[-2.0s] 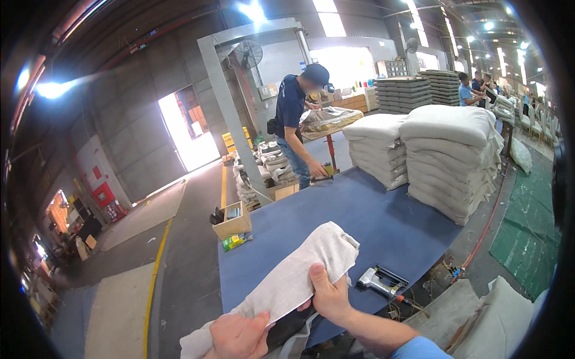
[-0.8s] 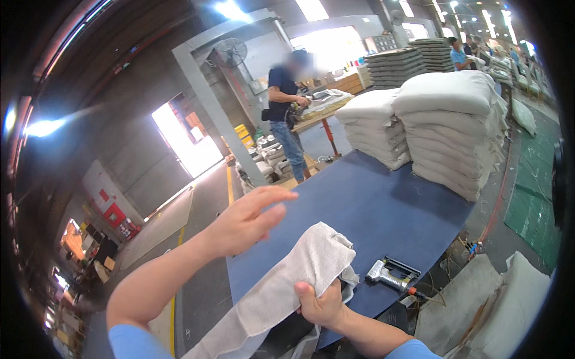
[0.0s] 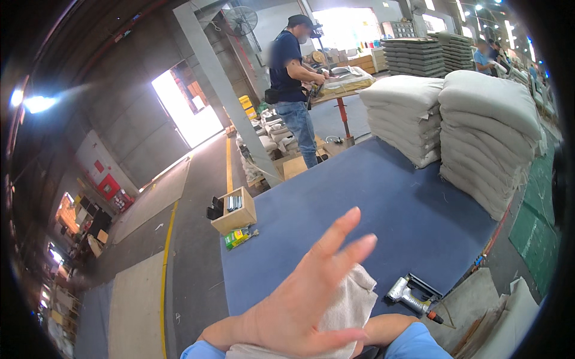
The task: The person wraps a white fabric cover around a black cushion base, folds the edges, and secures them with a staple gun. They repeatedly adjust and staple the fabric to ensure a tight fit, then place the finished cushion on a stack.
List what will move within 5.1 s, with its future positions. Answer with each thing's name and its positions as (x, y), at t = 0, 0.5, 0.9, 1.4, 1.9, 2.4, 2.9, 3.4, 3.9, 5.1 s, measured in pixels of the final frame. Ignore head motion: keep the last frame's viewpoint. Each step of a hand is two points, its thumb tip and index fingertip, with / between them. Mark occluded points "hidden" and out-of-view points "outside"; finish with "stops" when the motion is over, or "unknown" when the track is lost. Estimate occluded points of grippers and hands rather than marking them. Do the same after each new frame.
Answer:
fabric-covered cushion with black base: (337, 319) (309, 316) (308, 324) (295, 315) (282, 323) (246, 348) outside outside outside outside
silver pneumatic staple gun: (412, 296) (412, 296) (412, 296) (412, 296) (412, 296) (412, 296) (412, 296) (412, 296) (412, 296) outside
left hand: (365, 307)/(355, 231) (313, 232)/(354, 253) (324, 281)/(336, 246) (286, 243)/(327, 254) (283, 308)/(276, 232) (245, 330)/(227, 265) outside/(196, 339) outside/(197, 330) outside/(166, 336) (198, 357)/(168, 310)
right hand: outside outside/(277, 339) (298, 355)/(280, 333) (294, 354)/(274, 329) outside/(274, 333) (244, 357)/(244, 345) outside outside outside/(293, 354) outside/(239, 356)

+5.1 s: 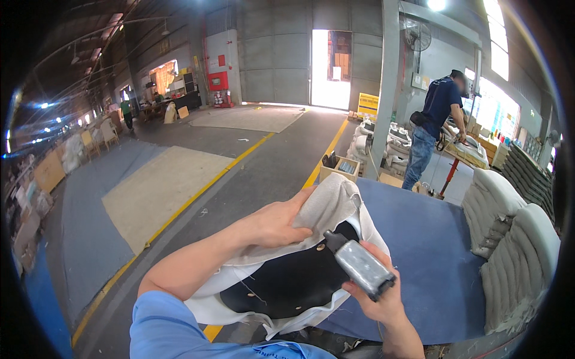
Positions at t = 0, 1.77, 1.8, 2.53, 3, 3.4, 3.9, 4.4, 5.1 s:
fabric-covered cushion with black base: (287, 269) (274, 268) (274, 268) (328, 209) (380, 269) (365, 267) (400, 254) (363, 259) (370, 280)
silver pneumatic staple gun: (361, 266) (412, 321) stops
left hand: (306, 234)/(313, 187) (201, 255)/(204, 228) (199, 254)/(202, 227) (199, 227)/(204, 221) (302, 291)/(315, 279) (392, 217)/(392, 231) (403, 196)/(385, 201) (378, 235)/(368, 226) (391, 255)/(384, 250)
right hand: (341, 290)/(359, 246) (378, 305)/(390, 282) (372, 298)/(386, 275) (425, 213)/(412, 218) (401, 220)/(401, 209) (385, 326)/(414, 299) (402, 298)/(438, 280) (405, 276)/(425, 252) (406, 268)/(410, 261)

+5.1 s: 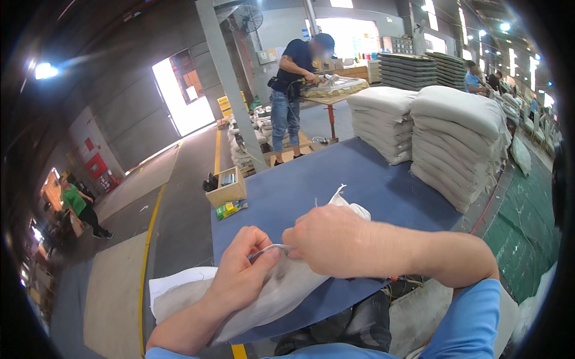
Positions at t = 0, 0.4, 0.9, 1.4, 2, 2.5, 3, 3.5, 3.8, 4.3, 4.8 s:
fabric-covered cushion with black base: (274, 287) (294, 289) (351, 266) (343, 265) (329, 272) (321, 272) (307, 290) (317, 288) (316, 286) (323, 280) (324, 295)
left hand: (277, 252)/(269, 251) (319, 262)/(323, 242) (350, 271)/(350, 246) (346, 265)/(336, 239) (313, 244)/(338, 259) (316, 274)/(323, 270) (312, 269)/(325, 265) (309, 272)/(320, 270) (310, 268)/(322, 269) (307, 269)/(317, 271) (327, 269)/(330, 266)
right hand: (302, 253)/(304, 244) (308, 288)/(308, 280) (306, 310)/(309, 303) (274, 313)/(278, 306) (250, 302)/(257, 296) (247, 305)/(252, 296) (344, 255)/(335, 246) (381, 244)/(362, 229) (379, 281)/(382, 214) (297, 295)/(282, 239) (334, 212)/(336, 208)

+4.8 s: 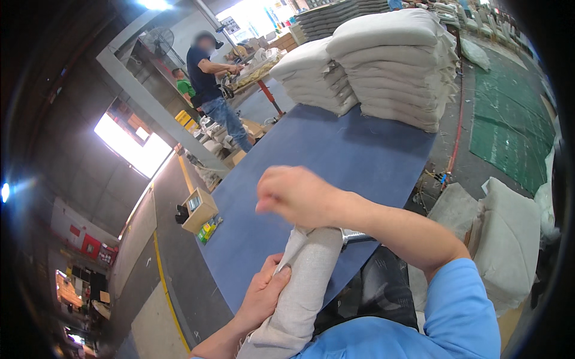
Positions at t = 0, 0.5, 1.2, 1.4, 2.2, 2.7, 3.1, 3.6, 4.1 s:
fabric-covered cushion with black base: (298, 292) (296, 295) (255, 299) (254, 296) (255, 292) (254, 295) (254, 295) (252, 304) (250, 308)
silver pneumatic staple gun: (355, 236) (355, 236) (355, 236) (355, 236) (355, 236) (355, 236) (355, 236) (355, 232) (324, 238)
left hand: (286, 267)/(294, 259) (285, 280)/(297, 276) (279, 283)/(277, 281) (277, 285)/(277, 282) (279, 284)/(277, 285) (280, 281)/(278, 283) (279, 278)/(276, 282) (279, 279)/(278, 283) (283, 276)/(282, 279)
right hand: (261, 210)/(266, 203) (308, 265)/(281, 275) (309, 214)/(293, 219) (298, 219)/(283, 223) (294, 252)/(292, 249) (291, 251)/(295, 245) (282, 274)/(292, 263) (363, 247)/(358, 237) (322, 252)/(314, 236)

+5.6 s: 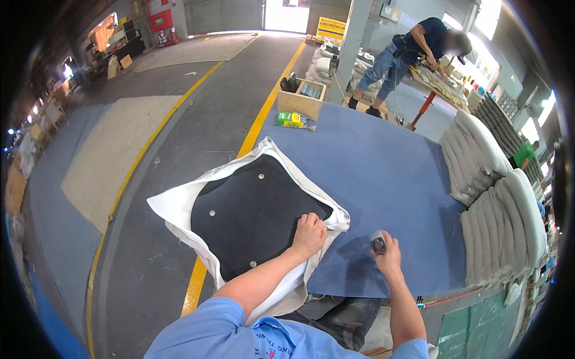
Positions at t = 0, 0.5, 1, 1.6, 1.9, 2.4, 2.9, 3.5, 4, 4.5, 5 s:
fabric-covered cushion with black base: (253, 223) (248, 223) (257, 227) (373, 249) (371, 246) (390, 233) (388, 251) (364, 229) (360, 213) (356, 244) (288, 231)
silver pneumatic staple gun: (379, 244) (383, 267) stops
left hand: (326, 228)/(322, 226) (308, 237)/(308, 231) (204, 235)/(201, 240) (318, 251)/(344, 183) (331, 224)/(361, 180) (383, 268)/(373, 195) (287, 339)/(302, 320) (273, 273)/(243, 240) (205, 226)/(205, 206) (275, 219)/(241, 145) (161, 223)/(149, 169)
right hand: (373, 253)/(384, 231) (349, 204)/(350, 203) (345, 207)/(340, 210) (439, 242)/(413, 190) (451, 245)/(428, 169) (407, 279)/(427, 206) (463, 143)/(445, 131) (474, 191)/(449, 169) (452, 183)/(436, 176) (352, 242)/(396, 191) (403, 230)/(394, 218)

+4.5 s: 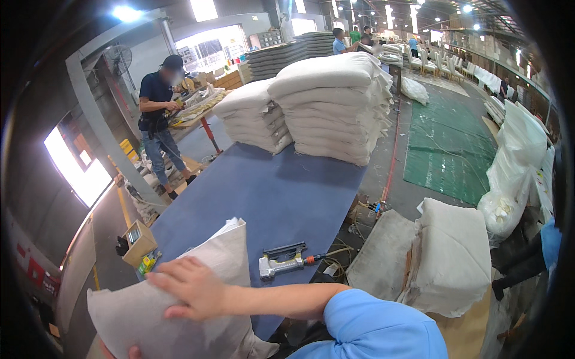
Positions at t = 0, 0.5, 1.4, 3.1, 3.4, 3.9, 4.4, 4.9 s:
fabric-covered cushion with black base: (184, 310) (174, 336) (166, 334) (203, 352) (224, 330) (229, 326) (226, 322) (203, 288)
left hand: (134, 343)/(104, 328) outside (95, 330)/(99, 338) outside outside outside outside outside
right hand: (165, 318)/(150, 271) (241, 242)/(235, 240) (244, 319)/(249, 309) (246, 341)/(240, 349) (269, 291)/(263, 294) (273, 297)/(274, 300) (274, 323)/(275, 310) (256, 292)/(261, 278)

